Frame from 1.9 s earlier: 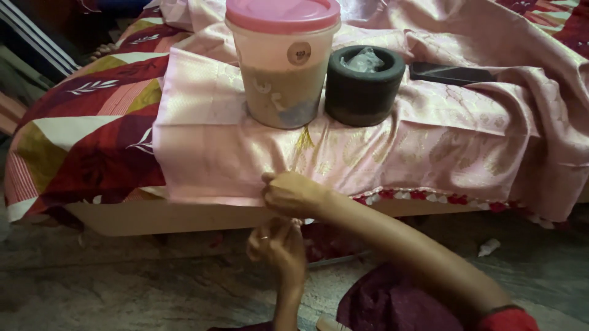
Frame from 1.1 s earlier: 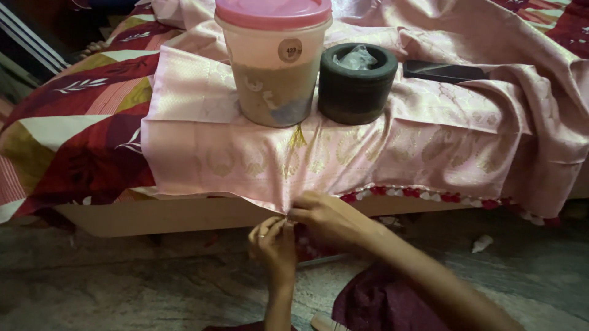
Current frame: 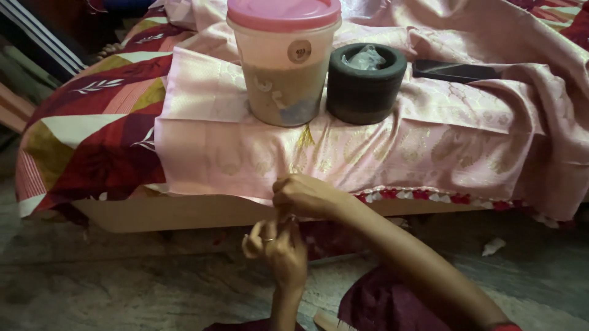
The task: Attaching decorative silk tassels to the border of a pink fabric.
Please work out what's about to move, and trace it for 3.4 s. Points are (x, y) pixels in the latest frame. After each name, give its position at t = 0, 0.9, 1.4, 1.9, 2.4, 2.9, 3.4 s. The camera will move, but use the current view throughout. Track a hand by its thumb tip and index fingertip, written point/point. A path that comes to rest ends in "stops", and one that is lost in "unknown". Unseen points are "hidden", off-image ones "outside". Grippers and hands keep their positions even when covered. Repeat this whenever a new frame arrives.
right hand: (284, 216)/(283, 210) (310, 222)/(306, 218) (307, 211)/(302, 215) (306, 219)/(304, 219) (308, 218)/(305, 211) (306, 219)/(305, 209) (311, 215)/(310, 216)

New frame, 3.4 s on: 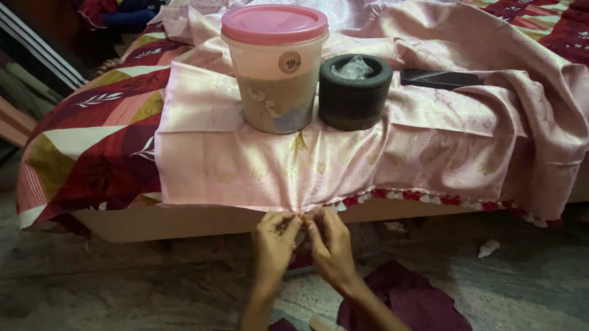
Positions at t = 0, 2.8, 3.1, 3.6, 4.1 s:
white silk thread bundle: (301, 234) (289, 229) (286, 233) (288, 235) (297, 239)
black-handled scissors: hidden hidden (360, 280) (356, 274) (394, 259)
left hand: (297, 219)/(297, 217) (277, 223)/(282, 225) (279, 224)/(284, 224) (282, 224)/(285, 225) (297, 219)/(304, 220)

